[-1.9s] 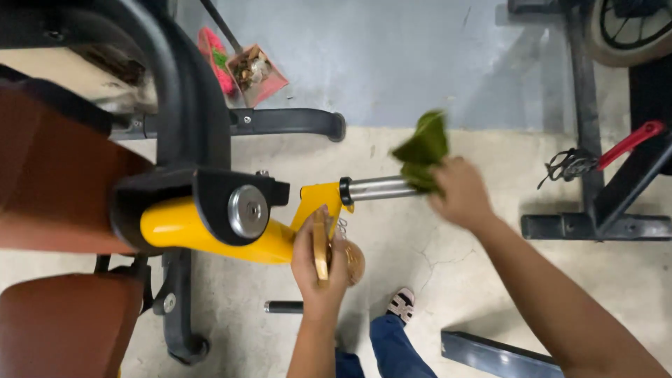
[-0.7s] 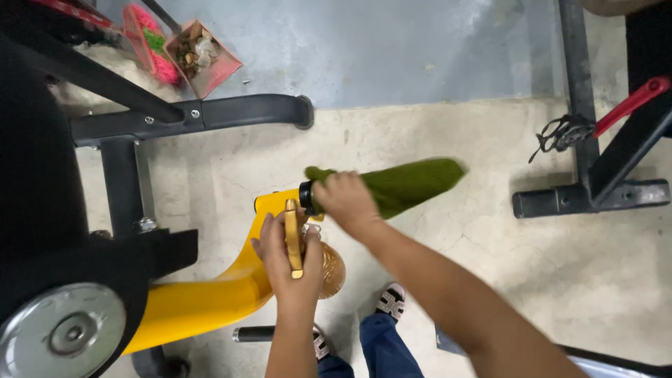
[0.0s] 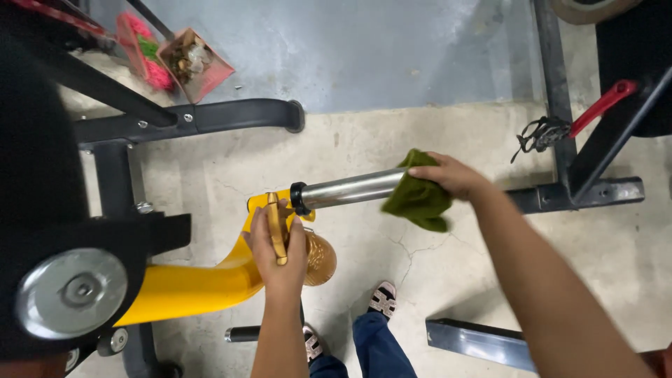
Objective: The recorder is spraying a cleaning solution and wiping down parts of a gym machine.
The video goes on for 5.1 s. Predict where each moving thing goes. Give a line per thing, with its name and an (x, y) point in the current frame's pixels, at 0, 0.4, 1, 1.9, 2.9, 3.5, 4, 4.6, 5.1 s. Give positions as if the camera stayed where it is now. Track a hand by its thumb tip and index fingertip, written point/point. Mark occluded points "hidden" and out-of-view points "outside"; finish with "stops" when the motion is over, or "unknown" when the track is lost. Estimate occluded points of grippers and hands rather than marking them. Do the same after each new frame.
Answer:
green cleaning cloth: (417, 196) (418, 158) (294, 217) (300, 236) (318, 250) (330, 199) (312, 211) (417, 293) outside
gold spray bottle: (303, 247) (320, 250) (322, 304) (308, 328) (288, 352) (284, 344) (285, 341) outside outside
left hand: (297, 222)/(270, 205) (320, 228)/(306, 209) (329, 296)/(318, 272) (307, 321)/(296, 300) (282, 329)/(277, 307) (281, 330)/(273, 307) (283, 326)/(271, 306) (304, 367)/(286, 337) outside
right hand: (407, 181)/(404, 176) (422, 177)/(431, 152) (287, 240)/(272, 238) (293, 222)/(264, 205) (330, 266)/(307, 236) (304, 205)/(308, 179) (323, 233)/(301, 220) (471, 289)/(432, 261) outside/(486, 294)

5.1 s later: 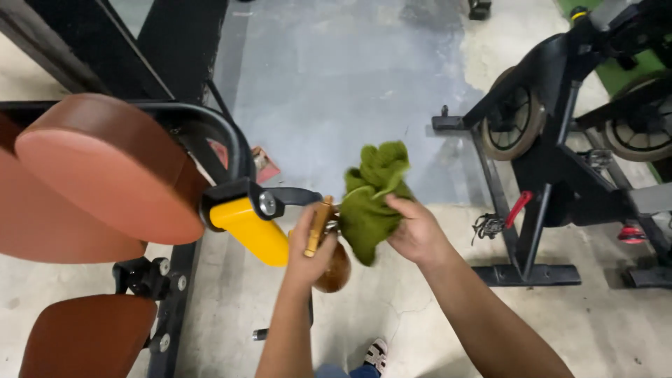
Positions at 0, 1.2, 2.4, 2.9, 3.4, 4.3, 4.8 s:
green cleaning cloth: (373, 200) (237, 133) (309, 113) (339, 64) (345, 29) outside outside
gold spray bottle: (329, 252) (212, 166) (250, 123) (303, 83) (312, 62) (227, 55) (188, 27)
left hand: (332, 234)/(322, 205) (204, 144)/(186, 129) (235, 101)/(219, 88) (282, 64)/(267, 56) (290, 46)/(274, 39) (203, 49)/(177, 51) (160, 28)/(147, 21)
right hand: (391, 191)/(375, 177) (239, 141)/(216, 113) (305, 87)/(292, 95) (337, 29)/(322, 49) outside/(320, 14) outside outside

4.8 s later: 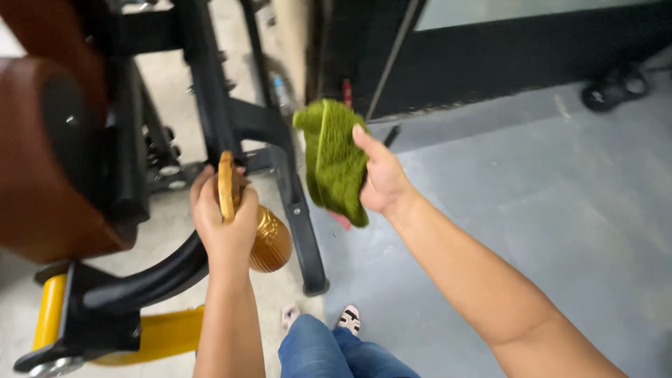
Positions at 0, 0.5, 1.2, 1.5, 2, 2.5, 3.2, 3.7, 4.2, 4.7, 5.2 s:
green cleaning cloth: (333, 160) (270, 142) (294, 153) (312, 158) (304, 148) (325, 139) (309, 139) (330, 151) (336, 165) (317, 108) (331, 134)
gold spray bottle: (255, 226) (287, 222) (304, 209) (311, 207) (319, 199) (329, 195) (328, 184) (327, 178) (326, 161) (329, 162) (368, 175)
left hand: (246, 189)/(237, 175) (273, 193)/(255, 171) (294, 190)/(267, 161) (308, 188)/(291, 173) (321, 184)/(295, 162) (326, 178)/(306, 162) (326, 168)/(305, 151) (326, 164)/(307, 149) (325, 148)/(303, 125) (328, 145)/(304, 124) (370, 170)/(354, 155)
right hand: (351, 133)/(320, 127) (255, 168)/(253, 150) (302, 177)/(304, 160) (307, 143)/(300, 150) (307, 167)/(306, 140) (307, 143)/(307, 126) (306, 138)/(312, 117) (309, 122)/(301, 135) (345, 147)/(336, 143) (320, 142)/(320, 117) (336, 129)/(324, 129)

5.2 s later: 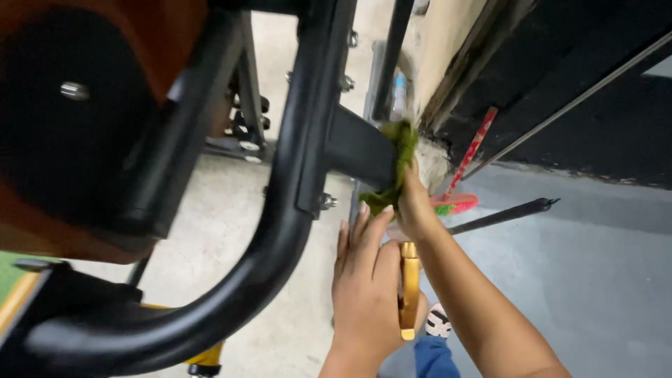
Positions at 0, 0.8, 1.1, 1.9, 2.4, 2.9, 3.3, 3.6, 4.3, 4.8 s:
green cleaning cloth: (397, 163) (366, 192) (365, 172) (374, 173) (366, 66) (350, 125) (344, 151) (353, 95) (372, 137) outside
gold spray bottle: (411, 297) (389, 238) (379, 235) (385, 224) (388, 218) (376, 210) (372, 215) (354, 225) (395, 162) (454, 183)
left hand: (419, 286)/(401, 254) (396, 234)/(381, 205) (390, 233)/(379, 208) (393, 221)/(387, 198) (396, 215)/(386, 189) (385, 207)/(370, 182) (379, 218)/(367, 191) (361, 230)/(370, 202) (401, 150)/(369, 82) (462, 79)/outside
right hand: (405, 161)/(391, 150) (373, 181)/(352, 192) (369, 188)/(362, 174) (378, 168)/(369, 160) (391, 69)/(370, 57) (358, 171)/(344, 169) (352, 157)/(337, 157) (380, 115)/(361, 103) (381, 125)/(361, 128) outside

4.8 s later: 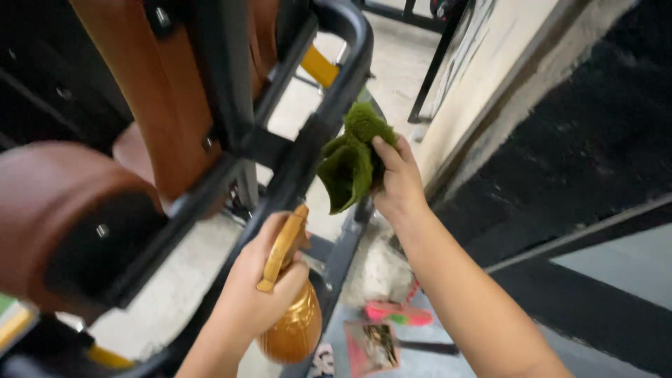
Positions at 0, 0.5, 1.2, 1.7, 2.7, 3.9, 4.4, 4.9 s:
green cleaning cloth: (353, 158) (320, 196) (322, 186) (347, 140) (341, 146) (357, 202) (349, 147) (369, 168)
gold spray bottle: (288, 302) (277, 266) (296, 271) (308, 284) (314, 280) (319, 249) (317, 237) (314, 238)
left hand: (300, 256)/(301, 220) (290, 223)/(282, 195) (293, 223)/(299, 210) (304, 240)/(313, 230) (306, 236)/(318, 226) (324, 218)/(322, 206) (321, 208)/(321, 198) (320, 208)/(321, 196)
right hand: (370, 142)/(368, 130) (282, 228)/(289, 195) (297, 236)/(303, 197) (346, 131)/(349, 110) (348, 161)/(342, 151) (380, 182)/(366, 178) (355, 147)/(359, 137) (374, 160)/(367, 154)

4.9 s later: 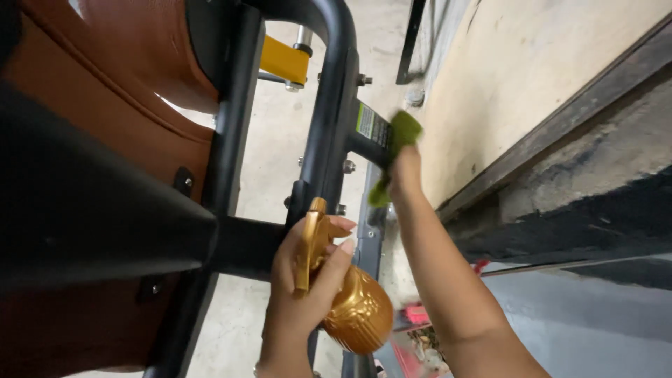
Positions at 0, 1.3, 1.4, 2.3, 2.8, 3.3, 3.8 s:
green cleaning cloth: (397, 147) (334, 280) (320, 292) (286, 288) (313, 292) (352, 256) (310, 263)
gold spray bottle: (345, 293) outside outside outside outside outside outside
left hand: (347, 245)/(345, 226) outside/(281, 352) outside/(268, 362) outside outside/(243, 363) outside outside
right hand: (403, 137)/(392, 130) (328, 255)/(322, 230) (308, 270)/(293, 244) (285, 345)/(267, 318) (310, 283)/(311, 245) (353, 260)/(354, 247) (307, 303)/(323, 274)

